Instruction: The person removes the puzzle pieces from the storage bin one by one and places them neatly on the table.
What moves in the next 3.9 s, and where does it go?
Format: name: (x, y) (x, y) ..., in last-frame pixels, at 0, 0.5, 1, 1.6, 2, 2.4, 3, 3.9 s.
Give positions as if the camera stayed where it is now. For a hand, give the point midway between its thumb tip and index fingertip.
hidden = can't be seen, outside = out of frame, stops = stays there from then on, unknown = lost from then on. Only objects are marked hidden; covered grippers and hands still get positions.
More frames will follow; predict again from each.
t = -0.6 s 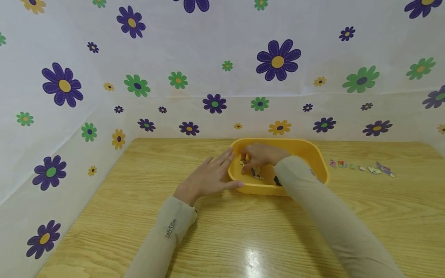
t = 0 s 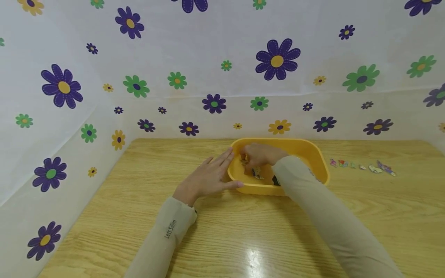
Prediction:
small pale curved puzzle piece: (245, 161) (246, 163) (252, 158) (263, 153) (271, 151) (279, 146) (296, 145) (325, 144)
right hand: (244, 167) (248, 166) (253, 161) (262, 157) (269, 155) (277, 151) (293, 149) (321, 149)

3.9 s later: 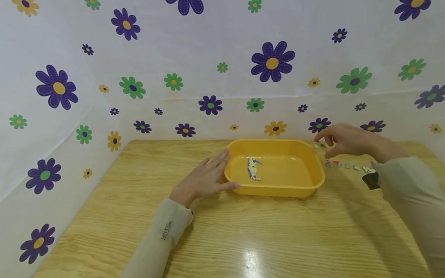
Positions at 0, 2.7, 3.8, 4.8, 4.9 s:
small pale curved puzzle piece: (319, 145) hidden (392, 168) stops

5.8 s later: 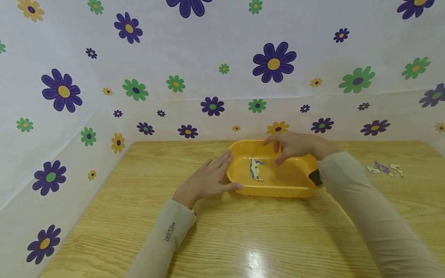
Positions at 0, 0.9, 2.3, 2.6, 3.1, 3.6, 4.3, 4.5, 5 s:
large blue and cream puzzle piece: (256, 169) (256, 169) (256, 170) (256, 170) (256, 169) (256, 170) (257, 163) (257, 162) (261, 161)
right hand: (268, 155) (259, 167) (256, 170) (256, 170) (256, 171) (256, 171) (257, 164) (258, 163) (262, 160)

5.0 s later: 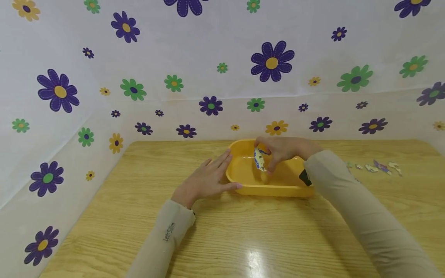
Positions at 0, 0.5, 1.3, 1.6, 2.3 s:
large blue and cream puzzle piece: (260, 160) (267, 157) (290, 148) (302, 147) (333, 148)
right hand: (260, 160) (267, 157) (290, 150) (300, 148) (328, 148)

